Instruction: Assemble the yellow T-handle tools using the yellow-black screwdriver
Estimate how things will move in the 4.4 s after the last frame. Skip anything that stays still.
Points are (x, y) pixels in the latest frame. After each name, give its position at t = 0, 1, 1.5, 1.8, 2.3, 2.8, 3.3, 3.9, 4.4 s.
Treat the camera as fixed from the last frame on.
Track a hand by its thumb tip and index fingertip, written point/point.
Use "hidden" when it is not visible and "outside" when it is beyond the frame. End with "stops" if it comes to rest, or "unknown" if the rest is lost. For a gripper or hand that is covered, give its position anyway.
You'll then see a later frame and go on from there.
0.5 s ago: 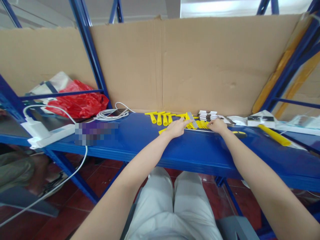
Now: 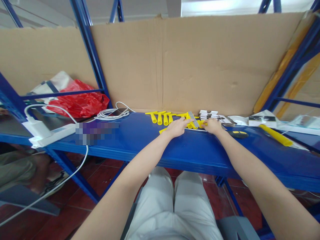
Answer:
flat yellow clamp plate: hidden (214, 113) (208, 117) (203, 120) (203, 119) (209, 113) (197, 118) (195, 121) (195, 122)
left hand: (185, 125)/(192, 120) (185, 125)/(193, 120) (184, 125)/(193, 120) (185, 125)/(192, 120) (185, 124)/(193, 120) (185, 124)/(192, 120) (186, 126)/(191, 111) (187, 126)/(189, 115) (187, 126)/(191, 122)
right hand: (202, 125)/(202, 124) (220, 111)/(218, 112) unknown

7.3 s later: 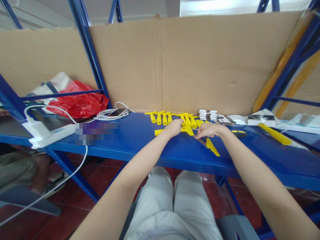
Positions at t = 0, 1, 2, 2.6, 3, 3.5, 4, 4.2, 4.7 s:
gray metal scraper blade: (202, 141) (199, 129) (193, 122) (194, 122) (195, 123) (195, 123) (192, 121) stops
left hand: (179, 125)/(184, 124) (181, 126)/(181, 121) (186, 126)/(187, 120) (187, 126)/(188, 121) (187, 126)/(193, 120) (187, 126)/(193, 122) (185, 126)/(191, 121) stops
right hand: (196, 139)/(200, 138) (195, 127)/(198, 127) (191, 118)/(194, 116) (191, 117)/(193, 116) (192, 118)/(193, 115) (191, 116)/(194, 116) (188, 124)/(194, 126) stops

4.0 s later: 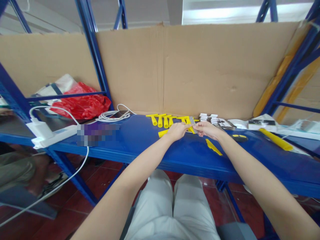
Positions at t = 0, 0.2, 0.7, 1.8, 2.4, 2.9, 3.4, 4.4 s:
flat yellow clamp plate: (214, 147) (214, 147) (214, 147) (210, 142) (201, 118) (200, 121) (200, 118) (192, 123)
right hand: (189, 127)/(195, 130) (189, 128)/(196, 131) (188, 126)/(194, 130) (204, 143)/(212, 143) (199, 121)/(206, 119) (198, 120)/(201, 116) (199, 118)/(202, 118) (191, 120)/(194, 124)

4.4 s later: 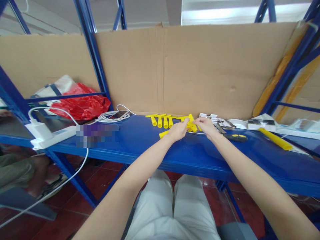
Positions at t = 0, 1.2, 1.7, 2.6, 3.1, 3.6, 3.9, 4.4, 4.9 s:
flat yellow clamp plate: (191, 123) (192, 123) (191, 123) (189, 123) (190, 123) (193, 125) (194, 127) (196, 130) (197, 130)
left hand: (187, 128)/(189, 122) (187, 128)/(189, 126) (186, 128)/(188, 126) (184, 127)/(187, 126) (183, 126)/(188, 126) (187, 129)/(193, 127) (188, 130)/(194, 128) (189, 132)/(195, 131) (190, 133)/(195, 131)
right hand: (190, 120)/(194, 124) (191, 121)/(196, 125) (189, 119)/(193, 124) (188, 122)/(194, 130) (189, 121)/(194, 128) (217, 127)/(215, 129) (216, 130)/(214, 131) (216, 131)/(216, 132) (205, 123)/(206, 124)

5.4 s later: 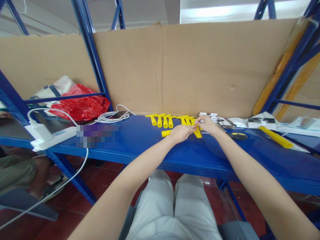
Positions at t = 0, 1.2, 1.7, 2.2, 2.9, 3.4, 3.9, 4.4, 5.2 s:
yellow T-handle scraper body: (180, 132) (179, 130) (178, 129) (174, 121) (174, 132) stops
flat yellow clamp plate: (197, 130) (195, 127) (194, 126) (180, 108) (180, 116) (181, 118) (181, 118) (182, 117) (184, 119)
left hand: (191, 132)/(197, 130) (189, 129)/(195, 125) (188, 128)/(192, 119) (180, 113)/(182, 108) (182, 123)/(182, 121) (184, 123)/(183, 122) (183, 123)/(183, 122) (185, 124)/(184, 122) (187, 125)/(187, 124)
right hand: (194, 122)/(195, 124) (191, 122)/(192, 125) (190, 123)/(192, 125) (217, 122)/(218, 124) (217, 130)/(218, 130) unknown

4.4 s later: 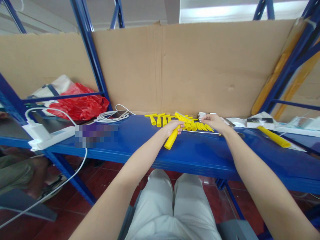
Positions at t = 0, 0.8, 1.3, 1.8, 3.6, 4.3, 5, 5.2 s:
flat yellow clamp plate: (182, 117) (184, 119) (185, 119) (185, 118) (171, 117) (171, 119) stops
yellow-black screwdriver: (219, 134) (219, 134) (219, 134) (219, 134) (210, 132) (224, 116) (221, 113) (221, 112)
left hand: (184, 124)/(183, 122) (186, 125)/(186, 124) (187, 125)/(187, 124) (187, 123)/(186, 122) (176, 122)/(175, 119) (176, 123)/(175, 121) stops
right hand: (200, 121)/(200, 122) (190, 122)/(190, 123) (189, 122)/(191, 123) (188, 120)/(190, 118) (220, 137)/(223, 131) (246, 101)/(249, 105) stops

